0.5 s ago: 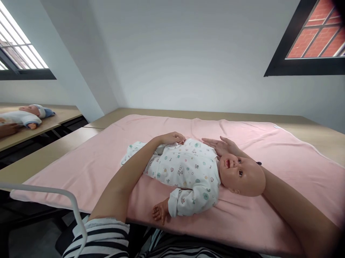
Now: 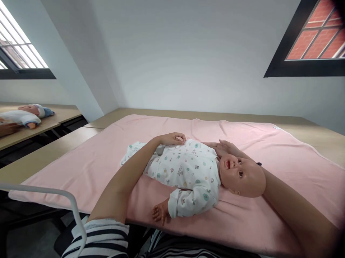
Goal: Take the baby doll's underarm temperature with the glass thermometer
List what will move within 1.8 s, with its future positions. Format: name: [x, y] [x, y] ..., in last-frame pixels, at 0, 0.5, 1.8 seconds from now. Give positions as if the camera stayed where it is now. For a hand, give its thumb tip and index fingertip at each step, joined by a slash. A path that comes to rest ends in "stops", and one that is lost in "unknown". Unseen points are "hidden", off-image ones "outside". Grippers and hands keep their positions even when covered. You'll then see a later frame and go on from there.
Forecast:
left hand: [185, 144]/[185, 144] [186, 142]/[185, 142] [188, 137]/[180, 144]

